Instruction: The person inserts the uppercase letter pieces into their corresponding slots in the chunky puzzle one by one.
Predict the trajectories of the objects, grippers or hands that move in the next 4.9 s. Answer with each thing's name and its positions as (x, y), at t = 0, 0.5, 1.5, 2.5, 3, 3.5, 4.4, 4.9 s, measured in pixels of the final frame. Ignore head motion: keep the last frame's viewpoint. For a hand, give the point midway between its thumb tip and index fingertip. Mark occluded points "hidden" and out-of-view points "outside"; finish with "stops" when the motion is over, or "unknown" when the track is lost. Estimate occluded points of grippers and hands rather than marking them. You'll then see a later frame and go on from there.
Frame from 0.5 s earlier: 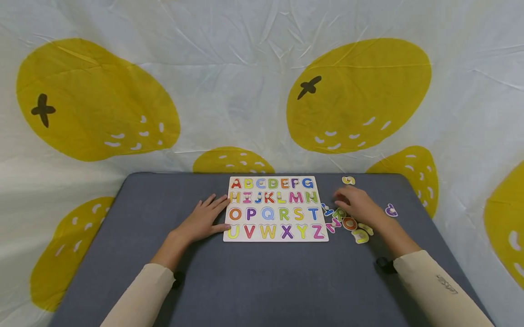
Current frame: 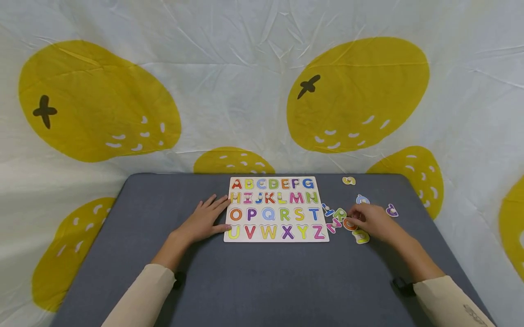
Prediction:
orange letter O piece: (350, 223) (350, 223) (301, 211) (246, 212) (236, 214) stops
right hand: (354, 221) (355, 224) (305, 212) (247, 214) (238, 215) (243, 210) (291, 205) (322, 210)

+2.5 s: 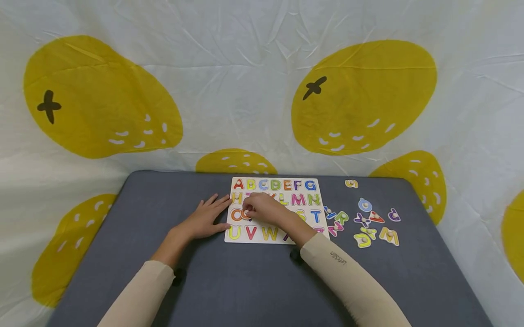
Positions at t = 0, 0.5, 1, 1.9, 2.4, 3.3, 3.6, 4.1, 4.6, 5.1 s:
orange letter O piece: (247, 213) (237, 214) stops
purple letter P piece: (394, 215) (394, 215) (394, 215) (394, 215) (394, 215) (393, 216) (394, 216) (391, 213) (360, 209) (330, 207)
right hand: (249, 214) (239, 215) (245, 210) (293, 206) (324, 212) (397, 217) (400, 219) (396, 214) (366, 211) (335, 208)

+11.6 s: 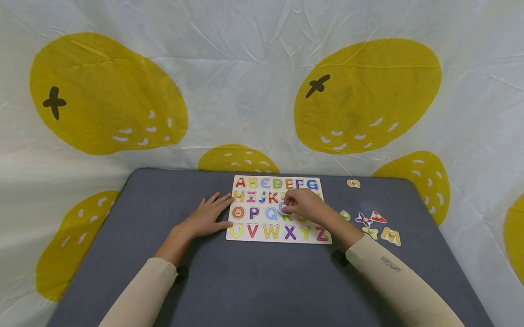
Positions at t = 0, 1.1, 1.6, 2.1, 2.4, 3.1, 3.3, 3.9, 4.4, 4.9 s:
light blue letter Q piece: (284, 208) (270, 213) stops
green letter R piece: (346, 215) (346, 215) (346, 215) (346, 215) (346, 215) (343, 217) (343, 217) (327, 210) (301, 212) (288, 214)
right hand: (289, 210) (274, 215) (281, 209) (313, 204) (336, 206) (351, 219) (351, 218) (334, 210) (307, 211) (293, 214)

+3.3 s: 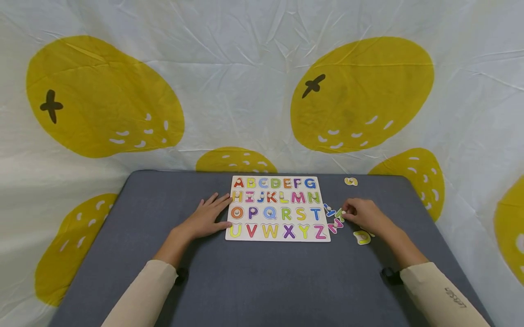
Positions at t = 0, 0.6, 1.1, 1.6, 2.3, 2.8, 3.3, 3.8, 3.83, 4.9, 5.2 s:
green letter R piece: (341, 214) (325, 207) (299, 210) (287, 213) stops
right hand: (349, 215) (332, 208) (305, 209) (291, 212) (291, 211) (321, 202) (352, 189) (355, 182) (355, 183) (358, 185) (353, 189)

